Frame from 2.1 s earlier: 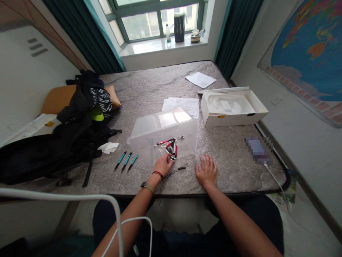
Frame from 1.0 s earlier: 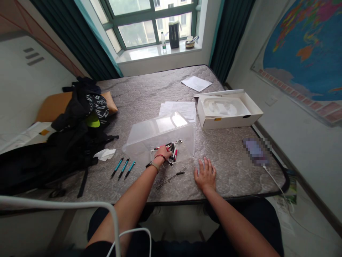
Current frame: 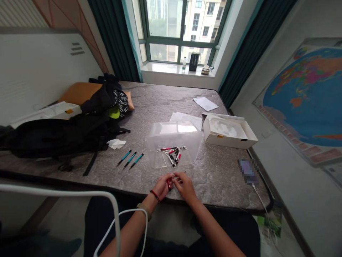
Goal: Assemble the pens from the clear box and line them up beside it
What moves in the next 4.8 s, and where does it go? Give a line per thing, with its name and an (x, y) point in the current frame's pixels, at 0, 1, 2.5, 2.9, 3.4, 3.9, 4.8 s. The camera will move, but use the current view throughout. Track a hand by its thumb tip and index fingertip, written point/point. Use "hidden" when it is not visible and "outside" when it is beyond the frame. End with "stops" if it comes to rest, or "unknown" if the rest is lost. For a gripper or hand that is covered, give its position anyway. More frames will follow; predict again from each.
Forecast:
red pen barrel: (170, 183) (169, 181) (164, 181) (163, 180) (165, 180) (165, 178) (163, 177)
left hand: (173, 175)/(172, 177) (171, 185)/(174, 183) (164, 179)/(164, 183) stops
right hand: (175, 180)/(173, 175) (169, 183)/(164, 181) (166, 151)/(165, 152) (169, 151)/(167, 151) (166, 180)/(165, 181) (164, 178)/(163, 179) (163, 178)/(165, 173)

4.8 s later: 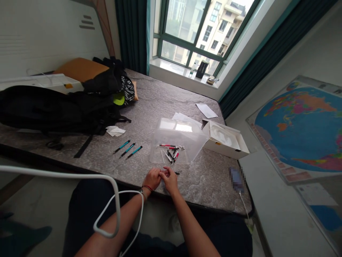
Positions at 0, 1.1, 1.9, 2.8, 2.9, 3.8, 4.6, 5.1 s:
thin white pen refill: (162, 157) (162, 157) hidden (166, 170) (165, 171) (164, 171) hidden hidden
right hand: (162, 172)/(163, 168) (174, 174)/(175, 171) (165, 162)/(163, 163) (171, 167)/(171, 167) (168, 169)/(168, 169) (166, 170)/(166, 171) (174, 171)/(177, 169) (177, 172)/(179, 167)

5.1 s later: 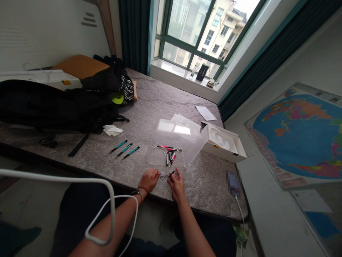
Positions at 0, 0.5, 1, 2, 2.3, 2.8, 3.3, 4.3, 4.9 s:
right hand: (173, 175)/(176, 169) (174, 173)/(177, 170) (175, 172)/(177, 169) (180, 150)/(178, 150) (180, 151)/(177, 152) (179, 174)/(179, 173) (174, 174)/(174, 172) (169, 172)/(169, 170) (168, 172)/(168, 170)

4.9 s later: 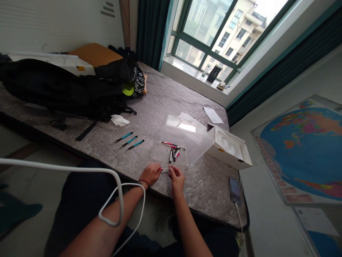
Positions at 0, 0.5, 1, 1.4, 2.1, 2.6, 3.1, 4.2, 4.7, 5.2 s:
black pen grip: (177, 173) (177, 173) (177, 173) (175, 171) (171, 168) (167, 168) (164, 168) stops
right hand: (171, 169)/(171, 167) (173, 168)/(172, 167) (166, 169)/(167, 168) (172, 170)/(175, 166) (175, 169)/(176, 164) (170, 170)/(171, 165) (164, 169)/(164, 168) (167, 167)/(167, 171) (167, 170)/(166, 167) (166, 169)/(166, 171)

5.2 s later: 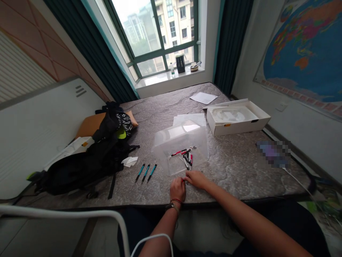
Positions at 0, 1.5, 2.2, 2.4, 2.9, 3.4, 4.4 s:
right hand: (185, 178)/(187, 179) (194, 153)/(193, 151) (190, 157)/(187, 158) (188, 162)/(188, 163) (186, 149)/(184, 151) (187, 150)/(184, 149) (188, 176)/(188, 177)

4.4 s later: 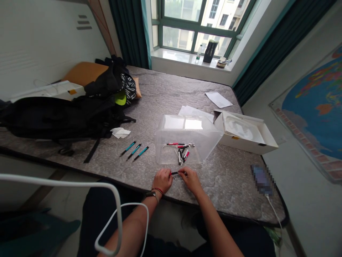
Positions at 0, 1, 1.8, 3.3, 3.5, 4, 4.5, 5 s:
black pen grip: (175, 173) (175, 174) (174, 175) (177, 177) (172, 179) hidden hidden hidden
right hand: (180, 172)/(178, 173) (179, 171)/(180, 178) (178, 173)/(178, 177) (180, 176)/(180, 180) (173, 181)/(174, 184) (192, 147)/(191, 146) (190, 145)/(189, 146) (192, 144)/(190, 145)

